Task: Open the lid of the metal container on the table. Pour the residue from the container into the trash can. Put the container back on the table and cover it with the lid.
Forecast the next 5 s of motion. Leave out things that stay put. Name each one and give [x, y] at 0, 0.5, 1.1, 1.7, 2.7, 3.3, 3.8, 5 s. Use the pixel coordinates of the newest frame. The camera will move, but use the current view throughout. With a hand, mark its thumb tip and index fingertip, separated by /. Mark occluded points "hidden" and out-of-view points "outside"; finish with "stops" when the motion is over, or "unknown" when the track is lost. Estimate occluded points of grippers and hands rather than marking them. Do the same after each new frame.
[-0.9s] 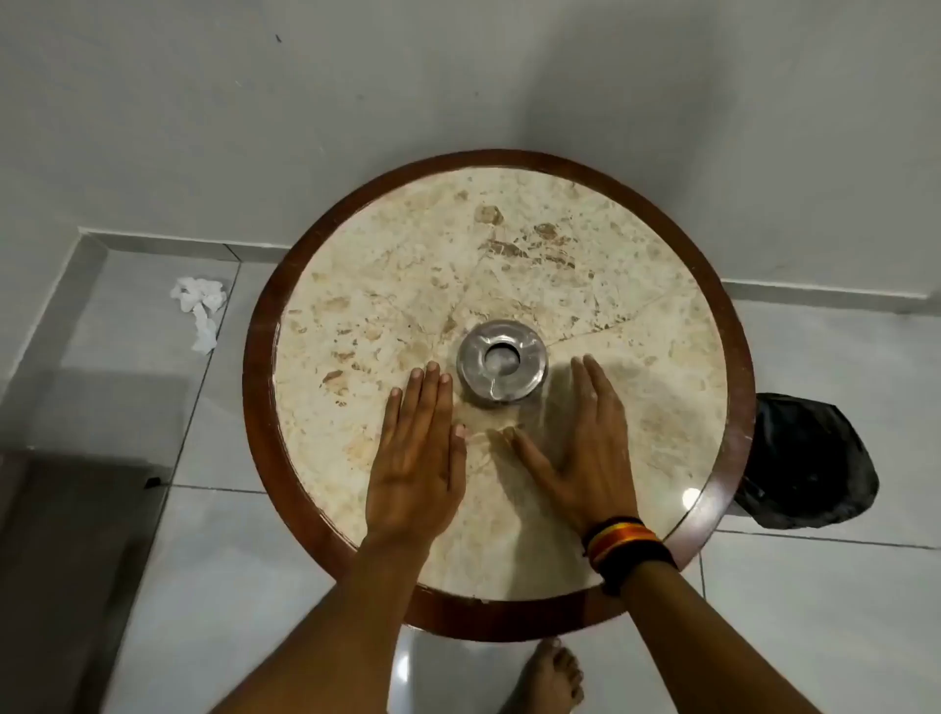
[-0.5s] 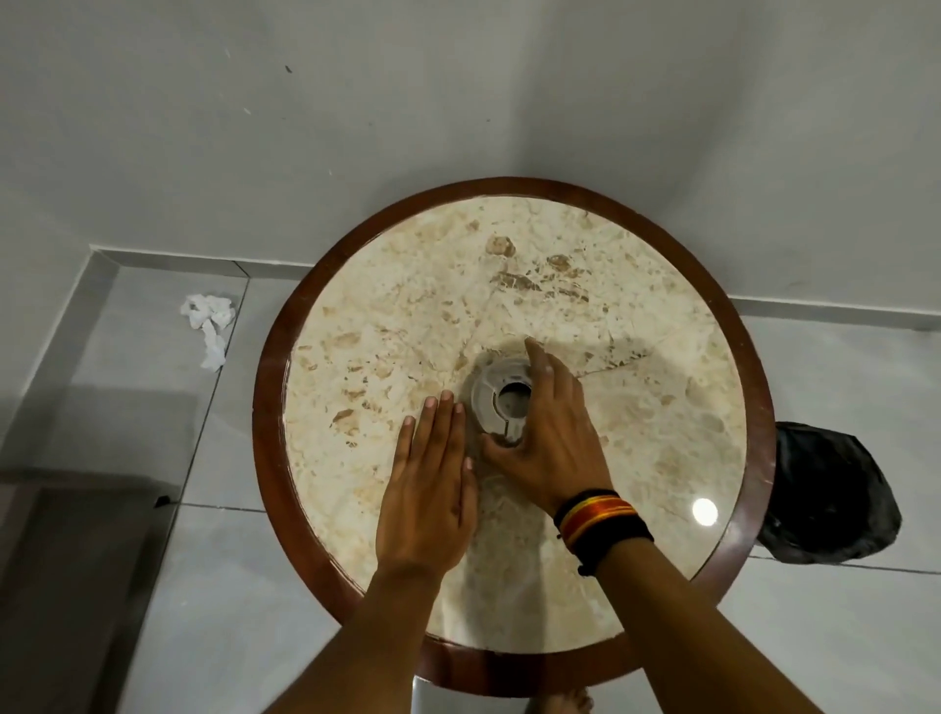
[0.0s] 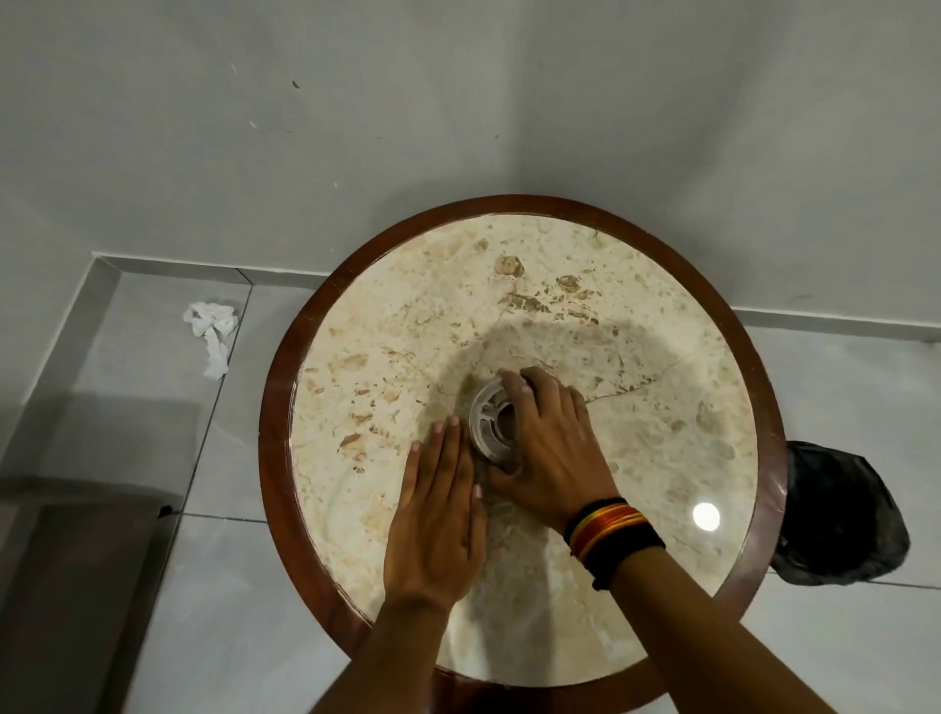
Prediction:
round metal lid with center hole: [509, 421] [576, 338] [581, 342] [581, 342] [581, 342] [581, 342] [567, 345] [575, 354]
shallow round metal container: hidden [515, 421] [549, 432] [877, 502] [748, 446] [537, 452] stops
left hand: [475, 487]/[461, 436] [476, 484]/[462, 430] [484, 492]/[474, 434] [545, 494]/[553, 436] [491, 478]/[473, 423] [454, 487]/[436, 433] stops
right hand: [474, 460]/[506, 368] [539, 365]/[592, 304] [569, 499]/[559, 485] [903, 531]/[885, 530] [740, 509]/[741, 499] [561, 409]/[589, 376] [533, 383]/[573, 307] [532, 374]/[585, 312]

